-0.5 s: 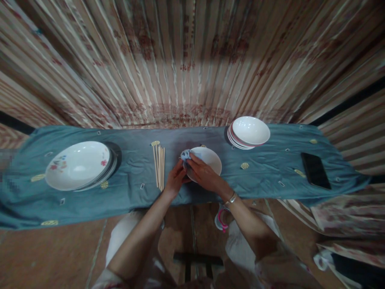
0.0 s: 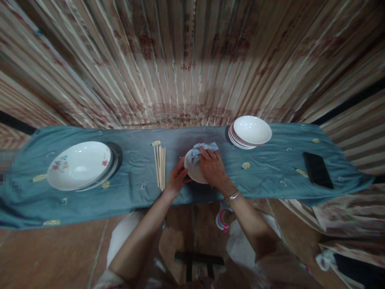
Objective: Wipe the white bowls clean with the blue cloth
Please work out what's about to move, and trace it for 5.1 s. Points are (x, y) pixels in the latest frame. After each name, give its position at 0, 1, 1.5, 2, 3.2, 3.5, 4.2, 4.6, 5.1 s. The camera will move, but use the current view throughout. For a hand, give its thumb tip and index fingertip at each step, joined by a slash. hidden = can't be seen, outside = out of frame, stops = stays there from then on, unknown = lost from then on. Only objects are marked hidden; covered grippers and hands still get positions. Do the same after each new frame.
light blue cloth: (205, 149) (193, 166) (197, 159) (202, 172) (199, 149) (206, 149) (209, 176) (196, 175) (187, 165)
left hand: (191, 168)/(188, 157) (191, 169)/(188, 158) (191, 168)/(187, 157) (191, 168)/(188, 156) (192, 168)/(190, 158) (192, 168)/(190, 158) (191, 168)/(190, 158) (191, 167)/(190, 158) (183, 161)/(188, 163)
right hand: (202, 162)/(198, 157) (197, 174)/(193, 173) (199, 168)/(197, 164) (203, 172)/(205, 176) (202, 156)/(198, 149) (210, 158)/(207, 154) (216, 175)/(210, 178) (202, 182)/(195, 180) (191, 172)/(182, 168)

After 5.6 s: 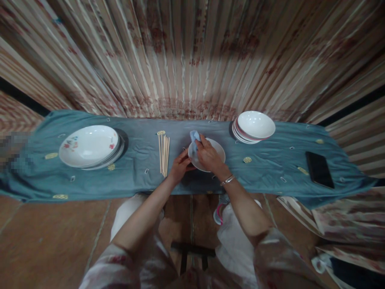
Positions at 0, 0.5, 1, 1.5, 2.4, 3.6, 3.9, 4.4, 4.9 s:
light blue cloth: (195, 139) (208, 151) (197, 157) (198, 149) (198, 157) (211, 145) (213, 151) (210, 169) (193, 154)
left hand: (194, 158)/(193, 148) (195, 159)/(194, 148) (196, 158)/(195, 148) (194, 159)/(193, 148) (195, 158)/(195, 148) (197, 160)/(195, 147) (198, 159)/(196, 147) (197, 160)/(196, 148) (190, 151)/(194, 151)
right hand: (199, 151)/(192, 140) (211, 157)/(208, 159) (199, 163)/(197, 165) (201, 159)/(196, 154) (198, 161)/(199, 168) (214, 152)/(214, 152) (219, 158)/(220, 162) (208, 168)/(210, 174) (195, 166)/(187, 161)

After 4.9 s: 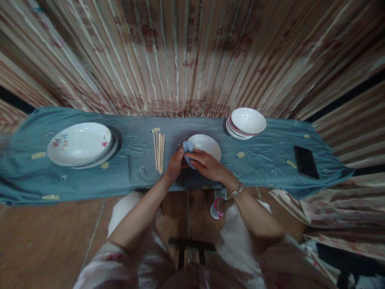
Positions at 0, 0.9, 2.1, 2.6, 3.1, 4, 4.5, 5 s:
white bowl with blue flower pattern: (203, 150) (203, 151) (203, 151) (204, 150) (200, 151) (194, 144) (188, 145) (187, 145)
light blue cloth: (188, 150) (201, 148) (201, 149) (199, 156) (215, 142) (219, 135) (190, 134) (191, 133)
left hand: (185, 148)/(189, 147) (193, 157)/(191, 144) (193, 157)/(191, 144) (193, 156)/(192, 145) (194, 158)/(185, 142) (191, 148)/(190, 147) (185, 147)/(183, 144) (185, 147)/(184, 146)
right hand: (191, 162)/(182, 157) (204, 155)/(203, 157) (202, 155)/(200, 158) (196, 164)/(196, 165) (217, 136)/(218, 137) (224, 130)/(225, 124) (188, 146)/(186, 136) (193, 139)/(189, 127)

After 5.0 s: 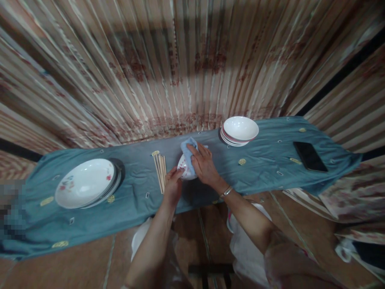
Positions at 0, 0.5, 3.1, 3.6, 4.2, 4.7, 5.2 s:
light blue cloth: (189, 152) (197, 152) (206, 150) (198, 151) (202, 158) (204, 158) (200, 148)
right hand: (192, 157)/(187, 146) (197, 149)/(193, 144) (205, 146)/(200, 142) (198, 156)/(194, 144) (204, 154)/(199, 147) (206, 151)/(201, 145) (199, 156)/(196, 143)

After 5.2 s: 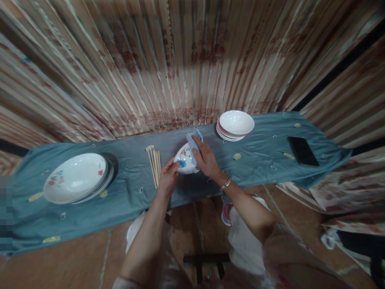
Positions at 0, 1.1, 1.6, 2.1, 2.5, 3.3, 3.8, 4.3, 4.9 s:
white bowl with blue flower pattern: (188, 159) (180, 162) (180, 163) (180, 160) (181, 160) (185, 157) (190, 155) (192, 154) (187, 158)
light blue cloth: (194, 143) (189, 152) (189, 153) (186, 148) (186, 143) (200, 163) (204, 152) (202, 145) (192, 143)
left hand: (181, 161)/(181, 157) (183, 157)/(182, 155) (182, 157)/(182, 157) (180, 160)/(179, 157) (172, 155)/(178, 154) (172, 156)/(178, 158) (180, 158)/(184, 157) (184, 160)/(183, 154) (175, 156)/(178, 158)

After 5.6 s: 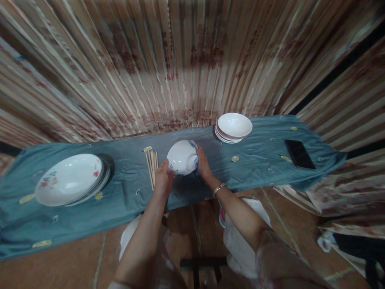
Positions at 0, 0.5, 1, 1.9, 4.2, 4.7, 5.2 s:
white bowl with blue flower pattern: (182, 157) (181, 159) (176, 160) (173, 158) (180, 162) (177, 162) hidden
light blue cloth: (196, 157) (195, 156) (192, 155) (180, 165) (195, 162) (192, 167) (189, 162)
left hand: (170, 157)/(173, 158) (167, 158)/(170, 154) (162, 159)/(165, 152) (161, 157)/(167, 151) (163, 155)/(172, 150) (160, 157)/(167, 150) unknown
right hand: (198, 149)/(192, 143) (197, 148)/(190, 144) (189, 159)/(191, 148) (176, 179)/(165, 170) (194, 148)/(190, 153) (193, 153)/(188, 149) (183, 169)/(191, 153)

